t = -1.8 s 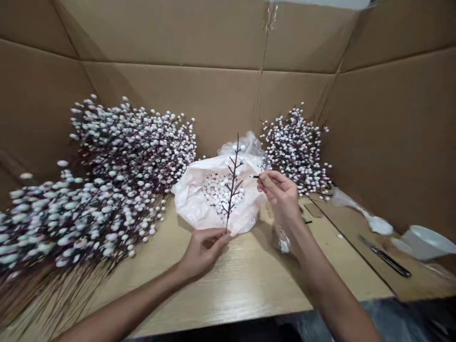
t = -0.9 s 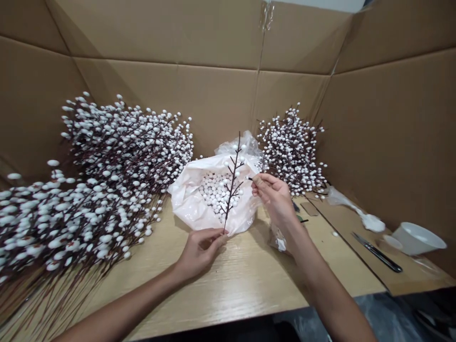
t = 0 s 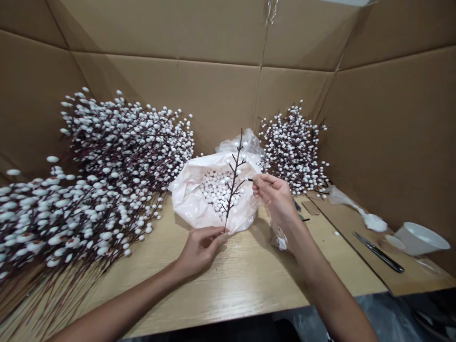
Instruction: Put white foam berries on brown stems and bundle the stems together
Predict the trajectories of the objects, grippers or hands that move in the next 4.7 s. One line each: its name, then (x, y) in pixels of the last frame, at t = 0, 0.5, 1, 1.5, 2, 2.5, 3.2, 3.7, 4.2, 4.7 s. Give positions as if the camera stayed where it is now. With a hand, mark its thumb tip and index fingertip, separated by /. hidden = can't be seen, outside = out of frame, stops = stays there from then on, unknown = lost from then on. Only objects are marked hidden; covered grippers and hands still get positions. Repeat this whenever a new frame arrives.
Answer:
brown branched stem: (234, 181) (234, 180) (233, 179) (232, 179) (232, 179) (236, 180) (242, 185) (242, 185) (243, 184) (243, 190)
small black applicator stick: (252, 180) (251, 179) (252, 177) (250, 179) (254, 178) (272, 172) (263, 166) hidden hidden hidden
right hand: (254, 179)/(255, 181) (254, 178)/(254, 180) (257, 177)/(256, 178) (252, 179)/(254, 179) (256, 178)/(257, 178) (275, 168)/(277, 166) (265, 163)/(265, 163) (270, 162)/(270, 163) (269, 163)/(270, 164) (301, 151)/(302, 152)

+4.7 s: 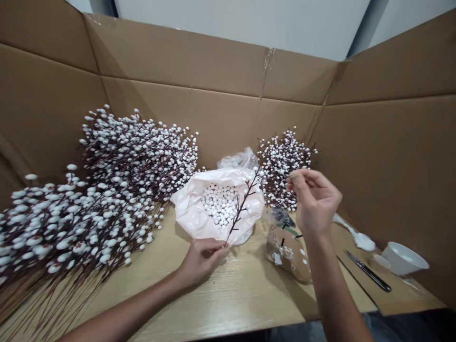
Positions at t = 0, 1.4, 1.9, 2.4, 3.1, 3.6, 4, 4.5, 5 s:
brown branched stem: (242, 204) (247, 206) (248, 207) (246, 208) (246, 202) (245, 200) (246, 200) (245, 201) (232, 192)
small black applicator stick: hidden hidden hidden hidden (314, 256) (315, 266) stops
right hand: (293, 175)/(293, 175) (284, 161)/(286, 162) (286, 160)/(287, 162) (296, 163)/(297, 164) (321, 258)/(321, 261) (320, 267)/(323, 272) (320, 267)/(322, 272) (342, 254)/(336, 248) (250, 229)/(246, 221)

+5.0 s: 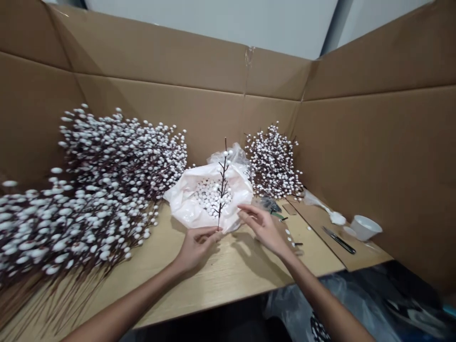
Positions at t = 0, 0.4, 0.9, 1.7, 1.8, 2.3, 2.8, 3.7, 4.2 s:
brown branched stem: (223, 183) (214, 180) (221, 170) (246, 161) (246, 162) (244, 165) (241, 165) (215, 168) (210, 171)
left hand: (223, 233)/(224, 230) (218, 229)/(223, 230) (214, 225)/(211, 224) (214, 206)/(222, 201) (215, 207)/(224, 202) (220, 200)/(225, 197) (220, 207)/(224, 209) (213, 198)/(213, 192) (216, 199)/(217, 195)
right hand: (240, 213)/(236, 208) (208, 209)/(212, 214) (219, 190)/(218, 198) (243, 181)/(242, 190) (243, 181)/(242, 191) (241, 182)/(239, 191) (240, 183)/(239, 192) (227, 195)/(229, 203) (225, 200)/(227, 205)

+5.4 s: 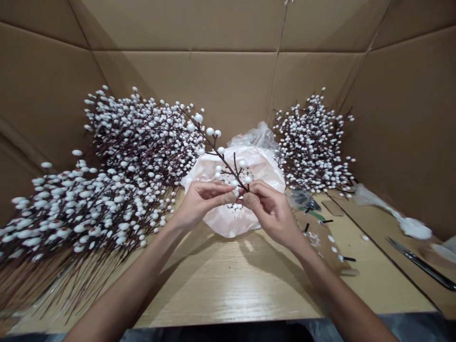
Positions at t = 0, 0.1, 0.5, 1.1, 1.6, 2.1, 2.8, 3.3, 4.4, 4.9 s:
brown branched stem: (227, 164) (227, 165) (226, 165) (225, 165) (224, 157) (266, 149) (258, 169) (266, 170) (269, 178) (275, 177)
left hand: (234, 198)/(236, 189) (234, 198)/(235, 189) (237, 199)/(239, 193) (240, 199)/(240, 194) (237, 197)/(238, 190) (253, 230)/(255, 223) (265, 229)/(263, 239) (269, 235)/(259, 248) (233, 189)/(241, 188) (238, 183)/(243, 184)
right hand: (246, 196)/(244, 203) (246, 195)/(244, 203) (246, 196)/(246, 206) (246, 197)/(242, 205) (244, 194)/(239, 200) (258, 187)/(257, 188) (260, 184)/(258, 173) (263, 182)/(264, 178) (261, 179)/(260, 180) (266, 177)/(265, 177)

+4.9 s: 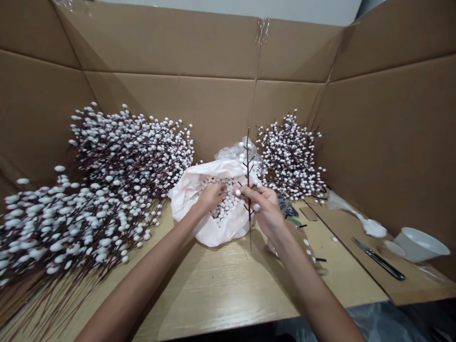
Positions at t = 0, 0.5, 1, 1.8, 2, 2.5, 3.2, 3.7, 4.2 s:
brown branched stem: (249, 188) (244, 193) (231, 199) (221, 199) (221, 200) (223, 202) stops
white foam berry: hidden (222, 199) (209, 204) stops
left hand: (223, 193)/(228, 194) (219, 200)/(219, 193) (206, 206)/(207, 195) (207, 208)/(206, 195) (208, 208)/(206, 194) (208, 209)/(205, 197) (212, 211)/(205, 200) (212, 207)/(206, 200) (213, 208)/(212, 203)
right hand: (241, 188)/(241, 189) (236, 192)/(236, 192) (224, 202)/(225, 201) (217, 207)/(220, 212) (218, 208)/(217, 210) (219, 209)/(219, 213) (222, 211)/(218, 211) (221, 209)/(220, 213) (221, 212)/(223, 218)

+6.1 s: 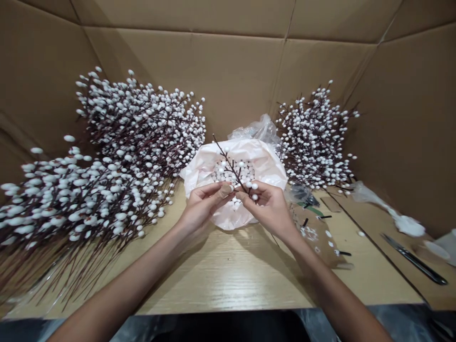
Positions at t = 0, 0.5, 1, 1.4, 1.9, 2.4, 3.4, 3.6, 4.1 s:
brown branched stem: (243, 187) (243, 187) (242, 188) (242, 189) (243, 185) (260, 190) (257, 185) (259, 185) (278, 191)
left hand: (235, 189)/(231, 184) (235, 189)/(233, 184) (236, 191)/(232, 187) (237, 193)/(233, 189) (234, 186)/(231, 182) (263, 238)/(262, 229) (263, 229)/(258, 237) (263, 232)/(260, 243) (240, 206)/(236, 197)
right hand: (237, 194)/(236, 195) (241, 193)/(240, 199) (242, 197)/(241, 201) (242, 198)/(240, 202) (238, 190)/(246, 200) (255, 170)/(255, 172) (260, 152)/(256, 156) (261, 154)/(258, 157) (275, 158)/(272, 164)

